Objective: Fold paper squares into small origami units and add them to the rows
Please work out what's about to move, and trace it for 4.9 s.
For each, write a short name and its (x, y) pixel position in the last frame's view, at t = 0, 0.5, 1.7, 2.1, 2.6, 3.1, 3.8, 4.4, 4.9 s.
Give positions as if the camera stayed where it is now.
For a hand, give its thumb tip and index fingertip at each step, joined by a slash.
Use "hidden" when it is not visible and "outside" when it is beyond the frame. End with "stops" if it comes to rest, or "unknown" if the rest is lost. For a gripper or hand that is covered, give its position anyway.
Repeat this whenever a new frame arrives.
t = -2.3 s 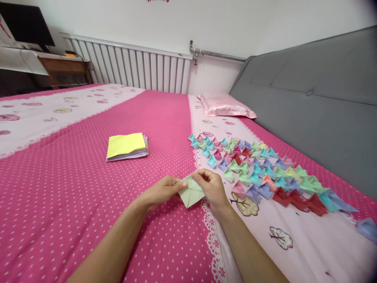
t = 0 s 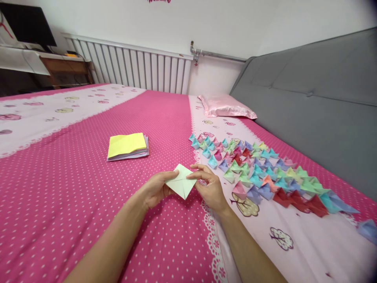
pale green folded paper: (182, 182) (182, 183) (182, 187) (184, 184) (194, 183) (193, 179) (191, 182) stops
left hand: (179, 173)/(184, 174) (183, 176)/(189, 178) (184, 171)/(183, 182) (182, 171)/(185, 178) (179, 173)/(187, 165) (184, 178)/(191, 175) (191, 183)/(193, 193) (189, 179)/(190, 186) (188, 180)/(192, 185)
right hand: (193, 180)/(187, 176) (191, 177)/(192, 175) (196, 172)/(197, 170) (188, 182)/(190, 172) (196, 176)/(195, 170) (196, 172)/(193, 172) (190, 179)/(190, 174) (192, 179)/(185, 175) (194, 179)/(189, 181)

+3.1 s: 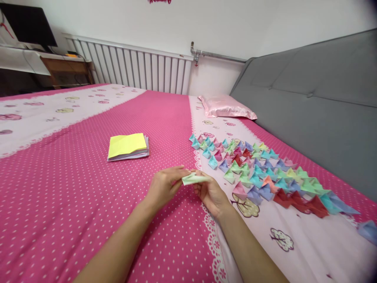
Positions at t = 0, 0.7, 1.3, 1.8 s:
left hand: (184, 178)/(192, 175) (192, 183)/(193, 194) (189, 180)/(191, 186) (188, 181)/(192, 186)
right hand: (196, 173)/(194, 173) (191, 180)/(190, 175) (192, 179)/(186, 176) (195, 180)/(190, 181)

